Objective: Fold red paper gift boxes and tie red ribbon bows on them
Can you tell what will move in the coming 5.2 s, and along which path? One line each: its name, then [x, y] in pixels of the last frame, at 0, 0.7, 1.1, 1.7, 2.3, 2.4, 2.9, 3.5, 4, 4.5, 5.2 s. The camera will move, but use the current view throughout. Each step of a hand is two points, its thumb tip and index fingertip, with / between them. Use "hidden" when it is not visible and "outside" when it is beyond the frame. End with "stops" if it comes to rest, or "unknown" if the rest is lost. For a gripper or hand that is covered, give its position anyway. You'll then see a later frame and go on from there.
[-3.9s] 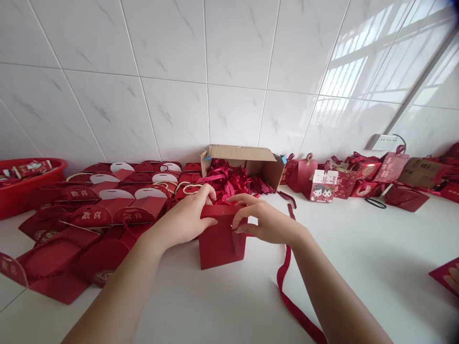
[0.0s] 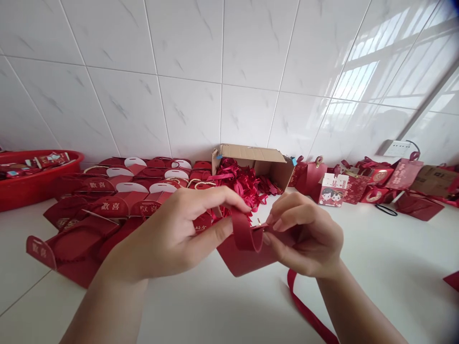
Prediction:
red triangular gift box: [247, 252] [257, 250] [259, 248] [267, 244] [268, 230] [274, 229] [270, 230] [272, 220] [263, 213] [265, 230] [258, 233]
dark red handle strap with gold stud: [246, 234] [241, 230] [242, 229] [243, 221] [251, 226] [254, 231] [257, 241] [252, 239] [243, 216] [240, 208] [238, 190]
left hand: [231, 222]/[253, 218] [252, 222]/[267, 235] [256, 220]/[270, 233] [257, 219]/[267, 207] [259, 224]/[269, 220] [257, 221]/[271, 222] [262, 228]/[275, 232] [270, 238]/[283, 203] [248, 206]/[256, 190] [260, 206]/[257, 186] [257, 195]/[257, 192]
right hand: [267, 235]/[279, 238] [269, 235]/[279, 237] [270, 233]/[280, 234] [271, 224]/[277, 225] [277, 223]/[286, 222] [276, 221]/[286, 219] [277, 225]/[282, 222] [286, 228]/[292, 230] [265, 215]/[258, 203] [265, 210]/[266, 210] [258, 206]/[257, 200]

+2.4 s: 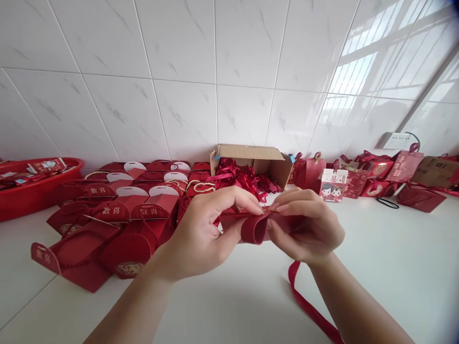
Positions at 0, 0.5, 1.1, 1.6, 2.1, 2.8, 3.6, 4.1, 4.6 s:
red triangular gift box: [265, 227] [261, 231] [259, 221] [253, 214] [252, 231] [246, 233] [240, 245] [219, 231] [340, 201]
dark red handle strap with gold stud: [253, 229] [256, 240] [251, 238] [242, 215] [239, 208] [236, 190] [243, 196] [208, 177] hidden
left hand: [250, 220]/[262, 220] [254, 227]/[267, 231] [264, 237]/[273, 202] [243, 206]/[249, 190] [254, 205]/[250, 186] [250, 194]/[251, 191] [255, 199]/[251, 193] [213, 170]/[204, 168] [155, 162]/[151, 158]
right hand: [269, 220]/[277, 217] [270, 223]/[274, 220] [278, 226]/[282, 228] [260, 214]/[252, 202] [259, 209]/[259, 209] [253, 206]/[252, 200] [245, 213]/[251, 215] [233, 244]/[232, 209] [322, 204]/[338, 200]

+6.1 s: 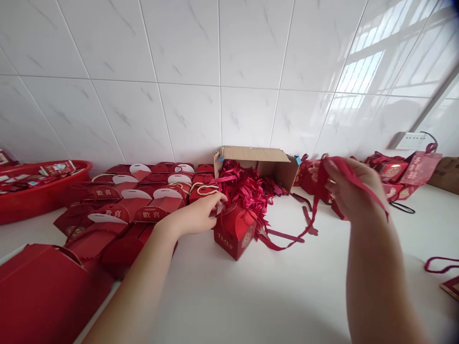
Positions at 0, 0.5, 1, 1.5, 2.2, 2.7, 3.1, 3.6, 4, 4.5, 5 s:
long red satin ribbon: [314, 210] [288, 251] [297, 258] [306, 241] [290, 210] [293, 263] [287, 263] [279, 262] [278, 260] stops
left hand: [218, 222]/[224, 211] [226, 215]/[221, 213] [224, 226]/[226, 212] [243, 211]/[240, 208] [243, 201]/[239, 209] [251, 213]/[252, 206] [232, 203]/[235, 193] [240, 217]/[244, 212] [242, 213]/[243, 218] stops
right hand: [323, 163]/[322, 165] [262, 225]/[262, 221] [276, 203]/[276, 201] [281, 200]/[285, 203] [284, 216]/[303, 215] [250, 223]/[254, 224] [257, 209]/[268, 218] [253, 215]/[270, 219] [250, 218]/[265, 220] [249, 218]/[251, 215] [246, 215]/[249, 209]

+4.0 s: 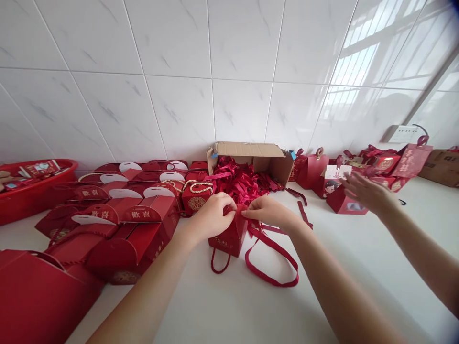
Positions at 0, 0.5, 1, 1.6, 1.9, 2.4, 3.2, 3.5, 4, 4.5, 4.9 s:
long red satin ribbon: [273, 258] [270, 259] [269, 258] [267, 261] [261, 254] [312, 210] [272, 245] [273, 244] [272, 242] [269, 230] [252, 225]
small red gift box with cord handle: [228, 234] [226, 235] [225, 234] [226, 239] [226, 235] [236, 237] [248, 246] [251, 248] [250, 247] [252, 242] [252, 242]
left hand: [235, 211]/[237, 216] [235, 210]/[237, 214] [233, 211]/[234, 214] [232, 202]/[233, 209] [223, 216]/[221, 210] [231, 218]/[232, 215] [238, 216]/[240, 208] [237, 210]/[238, 214] [232, 206]/[229, 210] [182, 171]/[180, 165] [234, 221]/[228, 216]
right hand: [244, 215]/[259, 217] [243, 215]/[245, 212] [240, 213]/[243, 206] [235, 206]/[235, 210] [274, 179]/[272, 179] [364, 153]/[361, 141] [241, 212]/[247, 212] [239, 214]/[243, 213] [242, 212]/[243, 211] [284, 237]/[275, 223] [267, 235]/[263, 225]

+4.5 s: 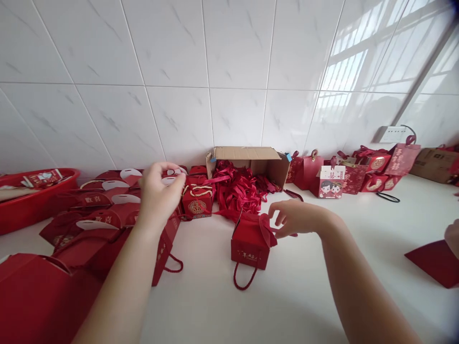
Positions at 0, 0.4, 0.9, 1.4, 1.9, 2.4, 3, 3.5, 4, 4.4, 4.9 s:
long red satin ribbon: [267, 229] [251, 225] [250, 239] [262, 235] [262, 240] [261, 241] [259, 249] [263, 249] [262, 231] [265, 232] [270, 233]
small red gift box with cord handle: [251, 242] [251, 242] [235, 261] [236, 268] [236, 268] [237, 266] [242, 268] stops
left hand: [184, 175]/[181, 170] [233, 221]/[228, 217] [229, 248]/[217, 251] [224, 240]/[214, 243] [217, 251]/[217, 235] [213, 257]/[203, 258] [207, 285]/[208, 272] [208, 323]/[216, 315] [203, 257]/[202, 234] [186, 230]/[179, 231] [167, 208]/[168, 216]
right hand: [282, 235]/[272, 222] [265, 234]/[261, 225] [261, 241]/[257, 240] [265, 230]/[272, 238] [265, 244]/[273, 241] [278, 244]/[281, 252] [273, 265]/[281, 262] [279, 289]/[265, 264] [287, 228]/[278, 226] [290, 220]/[296, 221] [300, 213]/[305, 215]

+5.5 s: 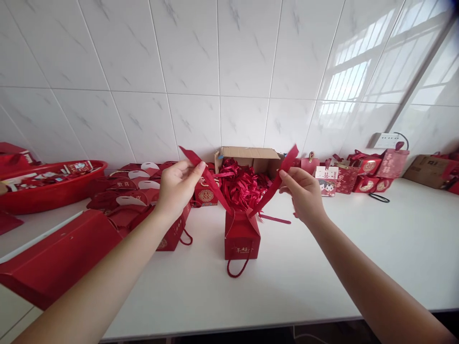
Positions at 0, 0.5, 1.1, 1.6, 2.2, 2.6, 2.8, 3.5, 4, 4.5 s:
long red satin ribbon: [262, 202] [259, 195] [260, 187] [261, 194] [259, 195] [247, 193] [247, 189] [244, 220] [241, 222] [241, 223]
left hand: [205, 164]/[204, 172] [229, 150]/[224, 165] [243, 143]/[242, 155] [263, 159]/[248, 147] [245, 173]/[243, 166] [247, 176]/[247, 167] [233, 173]/[231, 158] [196, 219]/[203, 216] [229, 224]/[227, 213] [230, 225]/[224, 230]
right hand: [281, 173]/[281, 177] [266, 158]/[265, 158] [267, 153]/[265, 160] [261, 161]/[255, 166] [259, 179]/[250, 183] [258, 182]/[245, 185] [274, 181]/[268, 182] [302, 222]/[300, 215] [252, 220]/[257, 225] [250, 220]/[263, 233]

